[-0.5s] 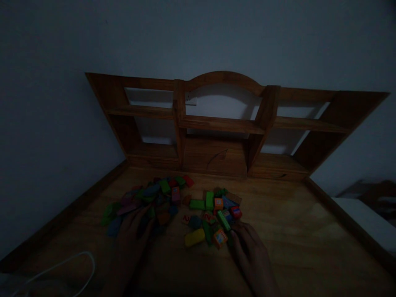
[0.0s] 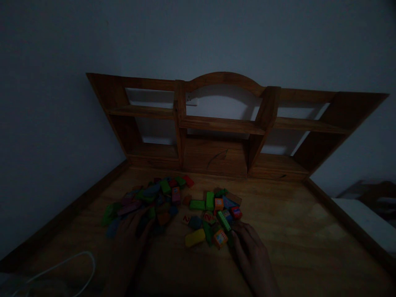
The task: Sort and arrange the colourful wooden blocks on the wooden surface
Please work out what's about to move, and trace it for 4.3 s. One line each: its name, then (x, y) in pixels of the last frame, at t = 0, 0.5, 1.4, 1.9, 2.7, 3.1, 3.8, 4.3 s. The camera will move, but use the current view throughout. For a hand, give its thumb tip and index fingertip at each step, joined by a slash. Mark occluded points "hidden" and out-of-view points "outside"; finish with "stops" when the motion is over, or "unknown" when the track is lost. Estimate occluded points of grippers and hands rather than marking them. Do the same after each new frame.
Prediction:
small green block: (151, 213) (146, 213) (203, 225) (207, 227) (218, 225) stops
left hand: (152, 220)/(148, 209) (149, 218)/(140, 209) (199, 231)/(200, 218) (202, 234)/(205, 221) (196, 228)/(200, 214) (173, 215)/(171, 203) (167, 219)/(167, 206) (167, 217)/(164, 206)

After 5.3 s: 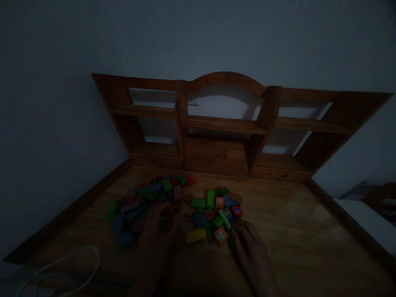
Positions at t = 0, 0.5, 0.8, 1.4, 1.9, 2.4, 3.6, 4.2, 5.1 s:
orange cube with star pattern: (166, 218) (200, 216) (213, 217) (212, 215) (212, 215) (215, 219) (226, 219) stops
orange picture cube: (221, 236) (221, 236) (221, 236) (221, 236) (222, 244) (223, 251) stops
long purple block: (143, 224) (143, 224) (143, 224) (143, 224) (143, 224) (143, 224) (143, 224) (150, 223) (168, 219)
left hand: (175, 216)/(168, 204) (203, 217)/(200, 205) (214, 220)/(213, 206) (213, 219)/(213, 207) (213, 220)/(211, 207) (213, 226)/(213, 209) (138, 238)/(135, 228) (153, 230)/(152, 221) unknown
right hand: (235, 234)/(229, 229) (236, 234)/(229, 228) (236, 234)/(230, 227) (235, 234)/(229, 228) (236, 235)/(229, 228) (237, 235)/(230, 228) (228, 251)/(234, 267) (233, 244)/(232, 254) (232, 243)/(232, 253)

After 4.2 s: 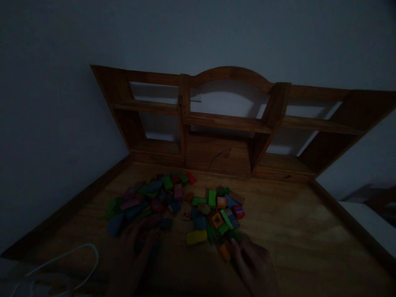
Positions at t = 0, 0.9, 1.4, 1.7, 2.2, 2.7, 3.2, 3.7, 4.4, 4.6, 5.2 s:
yellow rectangular block: (197, 237) (197, 237) (198, 236) (201, 236) (208, 236) stops
long purple block: (150, 221) (169, 218) (177, 216) (177, 217) (176, 218) stops

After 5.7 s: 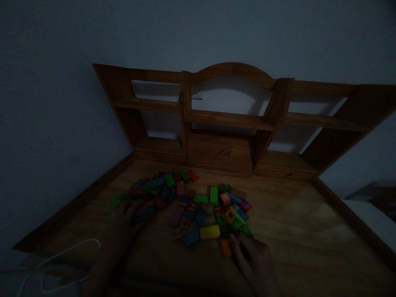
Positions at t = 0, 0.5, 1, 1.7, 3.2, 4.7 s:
pink and blue rectangular blocks: (144, 210) (144, 211) (145, 212) (144, 212) (208, 220) (219, 207)
left hand: (142, 216)/(141, 202) (144, 215)/(142, 201) (143, 216)/(141, 203) (143, 215)/(143, 205) (195, 224)/(207, 211) (226, 217)/(218, 193)

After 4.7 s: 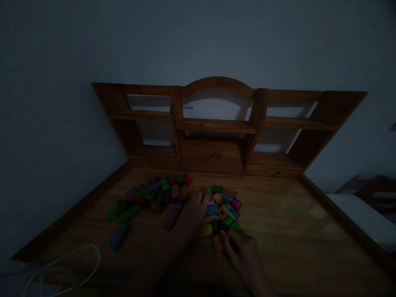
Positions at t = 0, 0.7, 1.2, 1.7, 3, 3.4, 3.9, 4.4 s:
pink and blue rectangular blocks: (212, 207) (204, 200) stops
blue triangular block: (119, 236) (119, 236) (123, 235) (126, 233) (211, 223) stops
left hand: (218, 215)/(210, 194) (201, 223)/(203, 198) (139, 226)/(135, 211) (133, 229)/(131, 219) (158, 198)/(153, 183) (165, 203)/(168, 179) unknown

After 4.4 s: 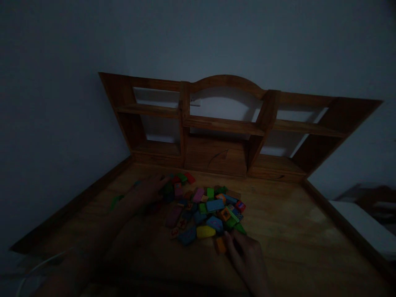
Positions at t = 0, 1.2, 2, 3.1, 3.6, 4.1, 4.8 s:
left hand: (161, 190)/(171, 179) (197, 211)/(214, 205) (200, 213)/(217, 204) unknown

